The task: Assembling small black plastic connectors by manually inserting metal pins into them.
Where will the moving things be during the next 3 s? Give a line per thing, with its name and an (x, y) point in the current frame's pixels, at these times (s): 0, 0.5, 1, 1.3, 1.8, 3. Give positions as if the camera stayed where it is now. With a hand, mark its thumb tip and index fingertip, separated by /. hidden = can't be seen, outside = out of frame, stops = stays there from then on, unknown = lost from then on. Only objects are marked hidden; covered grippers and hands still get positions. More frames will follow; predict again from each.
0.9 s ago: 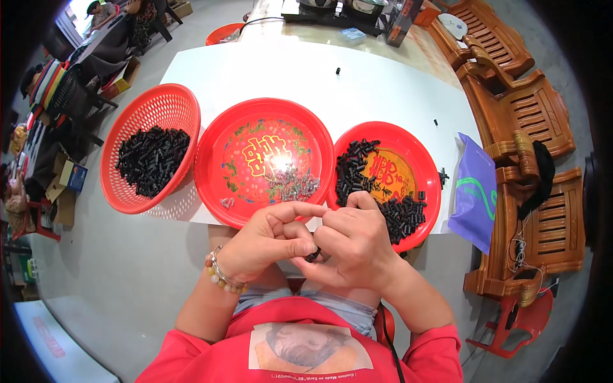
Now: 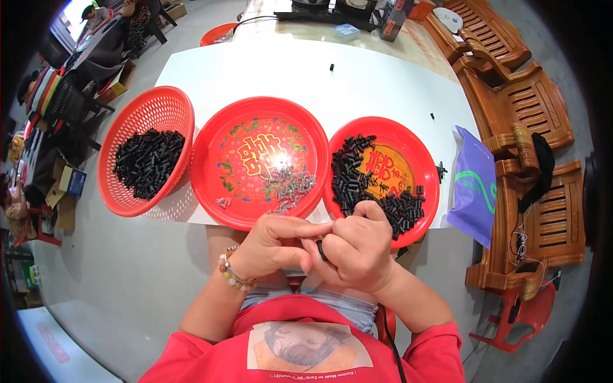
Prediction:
small black plastic connector: (321, 250) (327, 219) (314, 213) (312, 213) (313, 211) hidden
left hand: (313, 268)/(330, 221) (309, 219)/(322, 202) (300, 213)/(306, 205) (299, 213)/(305, 205) (298, 208)/(306, 203) (243, 187)/(246, 177)
right hand: (310, 243)/(336, 250) (313, 225)/(330, 226) (331, 204)/(331, 223) (325, 206)/(330, 219) (315, 212)/(322, 216) (375, 184)/(373, 176)

